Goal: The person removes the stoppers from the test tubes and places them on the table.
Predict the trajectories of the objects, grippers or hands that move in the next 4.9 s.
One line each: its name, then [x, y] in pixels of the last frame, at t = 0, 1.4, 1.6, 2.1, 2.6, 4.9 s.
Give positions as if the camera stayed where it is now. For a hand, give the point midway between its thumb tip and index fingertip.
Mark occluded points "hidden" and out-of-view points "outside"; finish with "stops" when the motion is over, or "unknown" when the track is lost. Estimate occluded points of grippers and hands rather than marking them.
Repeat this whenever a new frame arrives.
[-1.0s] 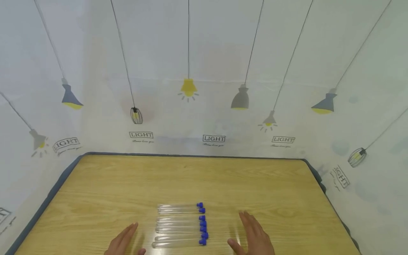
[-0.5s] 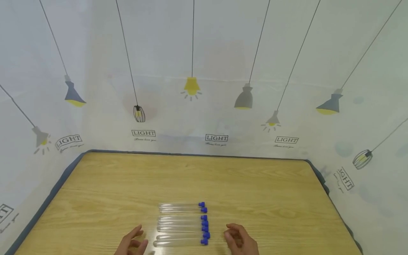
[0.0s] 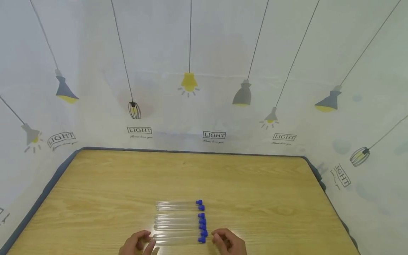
left hand: [156, 232] [159, 238] [161, 239] [163, 239] stops
right hand: [213, 227] [206, 235] [207, 235] [207, 236] [210, 233] [212, 240]

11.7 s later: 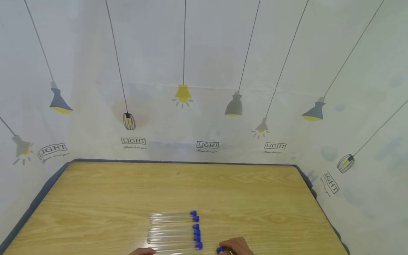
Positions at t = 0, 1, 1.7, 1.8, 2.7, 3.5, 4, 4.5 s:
blue stopper: [199, 246] [199, 246] [199, 246] [199, 246] [199, 246] [199, 246] [201, 242] [206, 239]
left hand: [157, 250] [161, 252] [157, 244] [154, 243] [151, 242] [153, 243] [155, 242] [156, 240]
right hand: [218, 242] [218, 243] [220, 234] [219, 232] [217, 232] [205, 235] [205, 239] [209, 236]

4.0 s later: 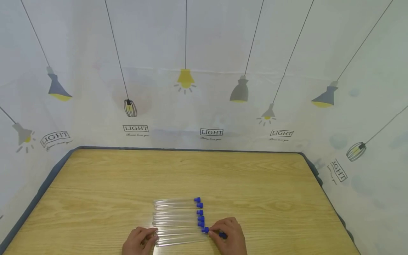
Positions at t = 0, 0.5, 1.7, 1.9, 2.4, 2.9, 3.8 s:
blue stopper: [205, 229] [210, 227] [212, 232] [212, 233] [211, 237] [210, 241] [213, 234]
left hand: [160, 228] [161, 227] [165, 231] [164, 231] [165, 231] [164, 231] [167, 233]
right hand: [209, 226] [213, 224] [213, 226] [212, 228] [212, 232] [210, 235] [213, 230]

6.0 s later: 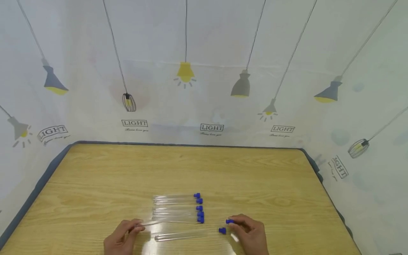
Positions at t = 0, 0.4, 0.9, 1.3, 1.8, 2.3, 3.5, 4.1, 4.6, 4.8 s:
blue stopper: [230, 222] [225, 222] [222, 222] [221, 222] [221, 222] [222, 223] hidden [224, 225] stops

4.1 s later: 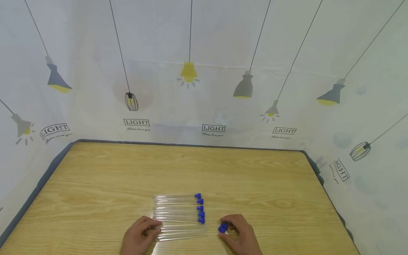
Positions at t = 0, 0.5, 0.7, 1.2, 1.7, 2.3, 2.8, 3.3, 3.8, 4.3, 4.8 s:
blue stopper: [201, 220] [201, 220] [201, 220] [201, 220] [201, 220] [201, 220] [203, 221] [206, 218] [210, 218] [211, 219] [212, 221]
left hand: [164, 222] [164, 222] [164, 223] [164, 223] [159, 217] [155, 215] [157, 216] [158, 217] [160, 216] [162, 217] [165, 219]
right hand: [219, 222] [220, 221] [220, 221] [220, 221] [220, 216] [210, 215] [207, 218] [209, 216] stops

